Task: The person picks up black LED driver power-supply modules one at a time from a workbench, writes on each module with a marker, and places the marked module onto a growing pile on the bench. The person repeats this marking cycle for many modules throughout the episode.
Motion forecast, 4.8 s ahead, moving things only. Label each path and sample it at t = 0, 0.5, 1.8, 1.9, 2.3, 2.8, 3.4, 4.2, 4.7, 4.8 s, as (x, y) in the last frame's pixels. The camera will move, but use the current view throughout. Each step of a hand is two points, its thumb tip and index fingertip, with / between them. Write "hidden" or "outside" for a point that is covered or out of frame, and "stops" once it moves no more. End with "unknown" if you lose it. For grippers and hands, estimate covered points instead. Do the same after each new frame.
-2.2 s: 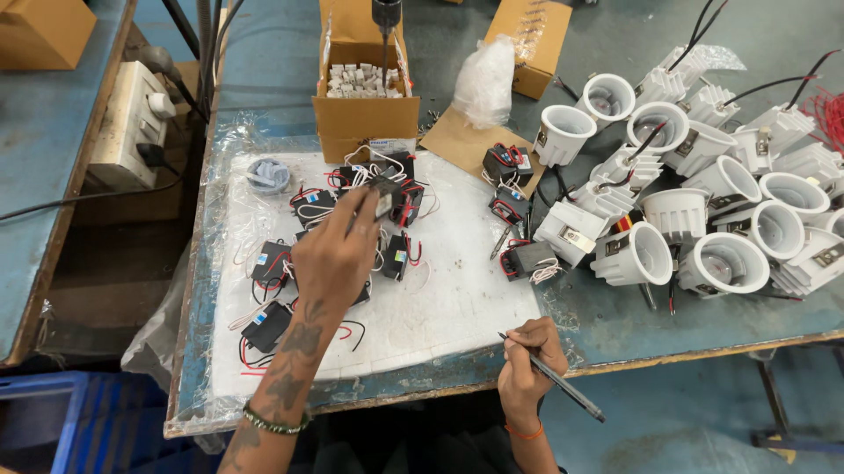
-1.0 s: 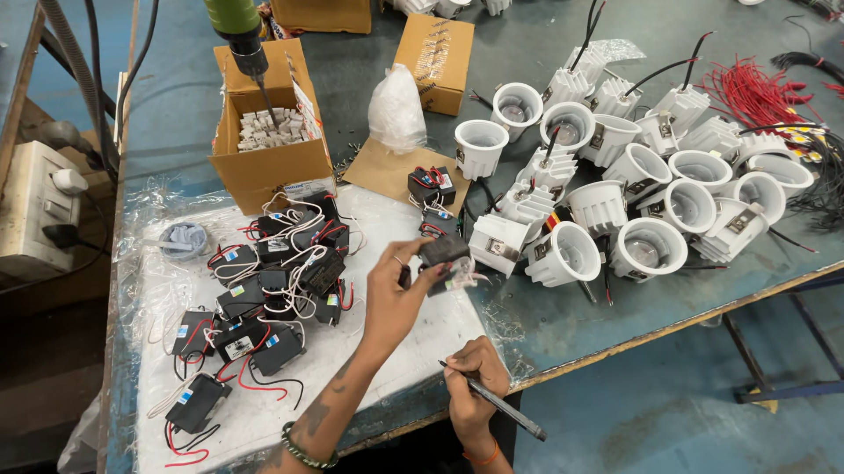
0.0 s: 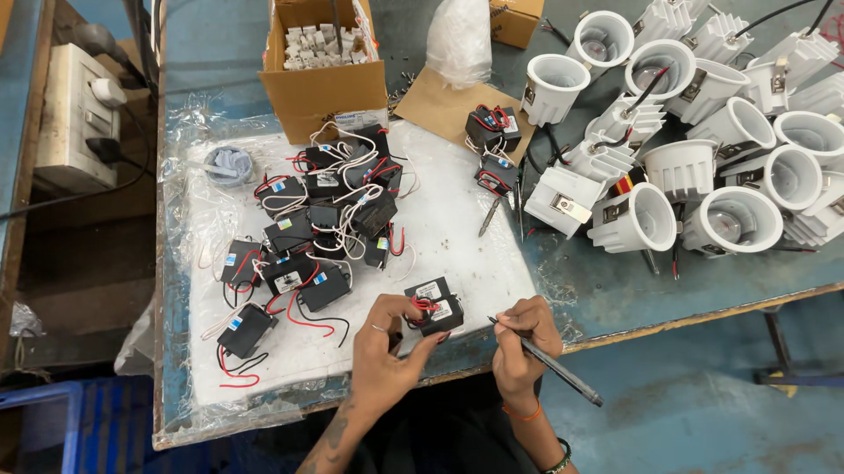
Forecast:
black marker pen: (546, 361) (548, 361) (552, 361) (554, 363) (530, 368) (526, 399) (531, 411) (529, 404) stops
black LED driver module: (440, 315) (443, 315) (450, 322) (450, 323) (456, 327) (466, 335) (470, 340) stops
black LED driver module: (427, 292) (431, 293) (438, 303) (439, 304) (444, 308) (452, 316) stops
left hand: (443, 333)/(416, 310) (445, 333)/(420, 284) (453, 339)/(431, 314) (454, 341)/(427, 319) (455, 346)/(432, 339) (446, 352)/(437, 344) (449, 360)/(444, 345) stops
right hand: (503, 323)/(508, 328) (504, 325)/(510, 328) (508, 324)/(513, 325) (508, 330)/(512, 330) (483, 332)/(486, 331) (480, 343)/(482, 345) (480, 358)/(483, 361) (477, 351)/(484, 358) stops

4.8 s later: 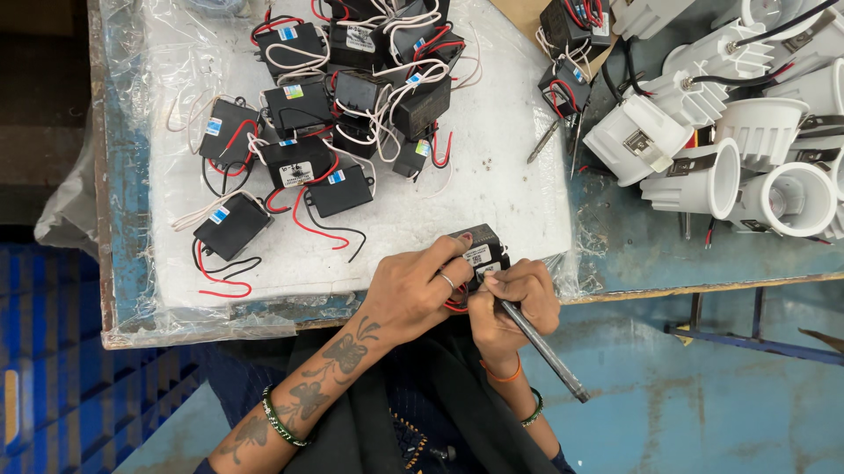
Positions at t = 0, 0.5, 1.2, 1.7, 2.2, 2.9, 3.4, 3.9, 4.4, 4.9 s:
black marker pen: (539, 344) (540, 345) (541, 341) (542, 341) (541, 339) (546, 338) (546, 336) (545, 338) (546, 338) (566, 327)
right hand: (489, 282)/(498, 290) (487, 283)/(498, 290) (489, 280)/(499, 290) (492, 282)/(501, 288) (490, 281)/(501, 287) (495, 277)/(505, 287) (496, 280)/(504, 283) (494, 280)/(505, 287) (497, 278)/(508, 284) (527, 271)/(535, 274)

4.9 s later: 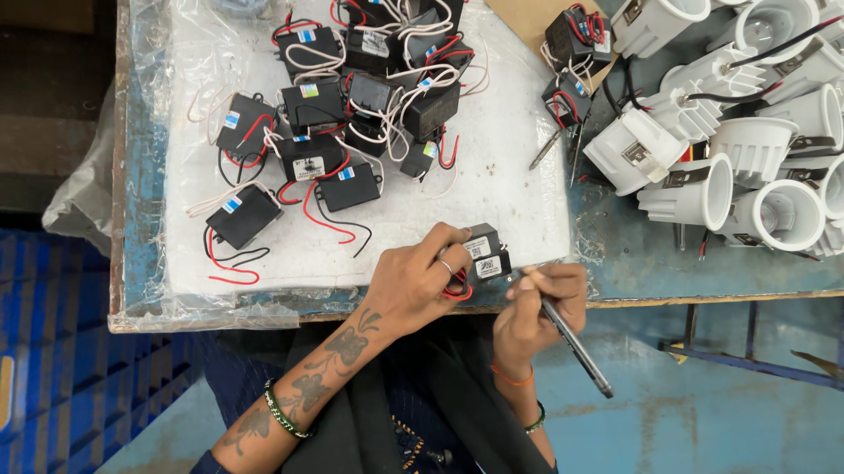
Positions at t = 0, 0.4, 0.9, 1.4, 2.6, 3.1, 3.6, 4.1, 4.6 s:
black marker pen: (563, 333) (533, 326) (480, 311) (518, 314) (555, 312) (525, 331) (525, 344) stops
black LED driver module: (489, 266) (494, 261) (487, 257) (532, 272) (474, 221) stops
black LED driver module: (479, 242) (471, 239) (460, 226) (445, 243) (467, 251) (464, 266) (470, 269) stops
left hand: (460, 281)/(460, 262) (475, 285)/(461, 228) (431, 255)/(495, 222) (448, 283)/(432, 217) (478, 270)/(465, 228) (464, 281)/(466, 252) (470, 295)/(469, 266) stops
right hand: (527, 277)/(534, 280) (530, 258)/(529, 240) (442, 272)/(497, 233) (485, 269)/(529, 234) (565, 269)/(527, 235) (481, 281)/(487, 282) (475, 291)/(485, 296) stops

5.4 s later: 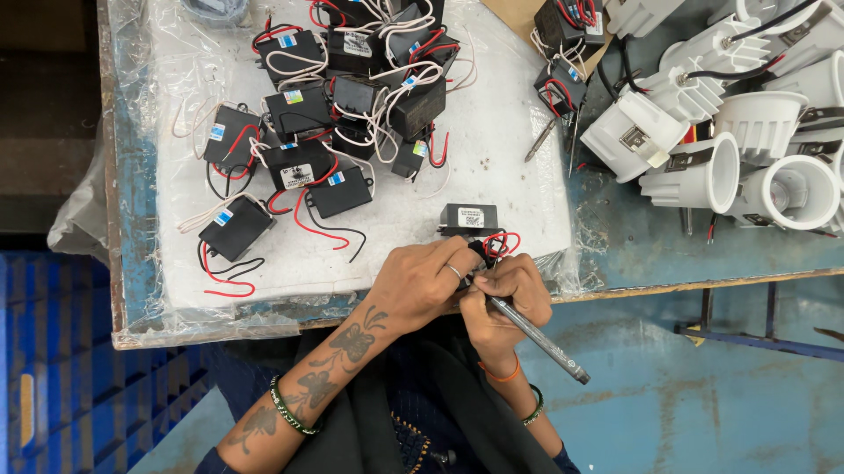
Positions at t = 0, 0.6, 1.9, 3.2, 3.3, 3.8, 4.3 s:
black marker pen: (530, 330) (532, 335) (535, 332) (537, 331) (539, 331) (536, 331) (588, 324)
right hand: (478, 284)/(487, 288) (479, 282)/(488, 290) (483, 280)/(494, 288) (485, 279)/(496, 287) (486, 280)/(495, 288) (482, 279)/(493, 286) (547, 278)/(552, 281)

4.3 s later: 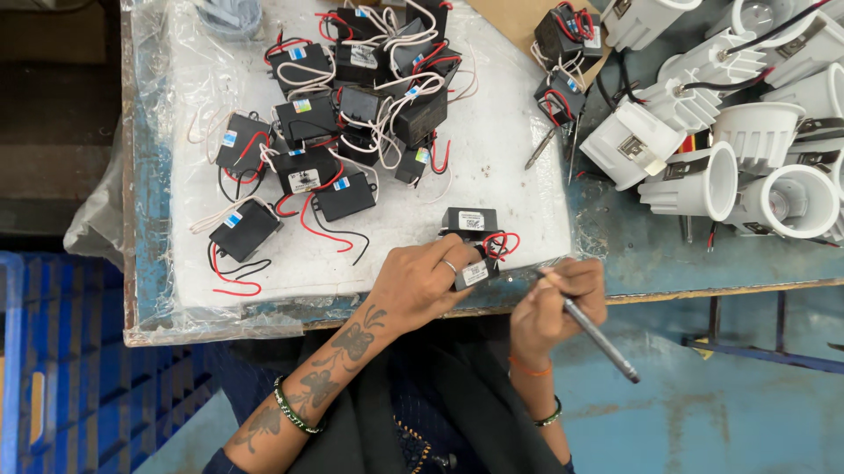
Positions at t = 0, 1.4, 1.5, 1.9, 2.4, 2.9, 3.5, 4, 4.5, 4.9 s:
black marker pen: (589, 329) (568, 294) (566, 290) (553, 276) (549, 278) (548, 283) (540, 281) (550, 289) (559, 294) (565, 293)
black LED driver module: (471, 221) (452, 229) (436, 206) (316, 54) (311, 67) stops
black LED driver module: (475, 271) (451, 250) (440, 227) (327, 78) (333, 82) stops
black LED driver module: (559, 99) (559, 99) (559, 99) (559, 99) (559, 99) (559, 99) (561, 94) (485, 221) (460, 257) (450, 251)
left hand: (468, 291)/(472, 258) (455, 261)/(453, 208) (441, 240)/(445, 183) (360, 91)/(290, 36) (277, 31)/outside (548, 117)/(528, 62) (549, 111)/(538, 22) (465, 237)/(468, 159) (450, 276)/(455, 218) (462, 233)/(414, 234)
right hand: (548, 283)/(554, 286) (530, 255)/(532, 256) (529, 252)/(531, 255) (524, 248)/(527, 251) (522, 248)/(527, 252) (515, 246)/(518, 250) (508, 245)/(512, 250) (516, 251)/(520, 256) (522, 255)/(525, 258) (527, 254)/(528, 257)

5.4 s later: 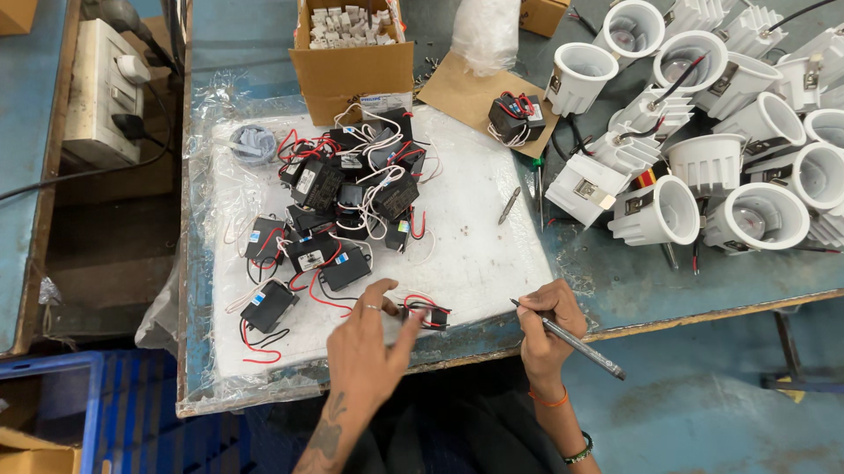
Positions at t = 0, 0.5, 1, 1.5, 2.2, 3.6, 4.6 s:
black marker pen: (568, 338) (569, 335) (570, 337) (570, 337) (557, 346) (528, 369) (528, 367)
black LED driver module: (426, 316) (434, 300) (431, 293) (437, 276) (458, 298) (460, 309) (461, 309)
left hand: (422, 316)/(391, 283) (428, 328)/(447, 265) (435, 311)/(439, 266) (453, 277)/(440, 273) (450, 321)/(459, 314) (455, 342)/(453, 338) (454, 342)/(453, 337)
right hand: (526, 305)/(527, 308) (528, 302)/(528, 306) (531, 303)/(532, 304) (531, 301)/(532, 303) (509, 318)/(511, 317) (471, 327)/(480, 329) (472, 324)/(481, 328)

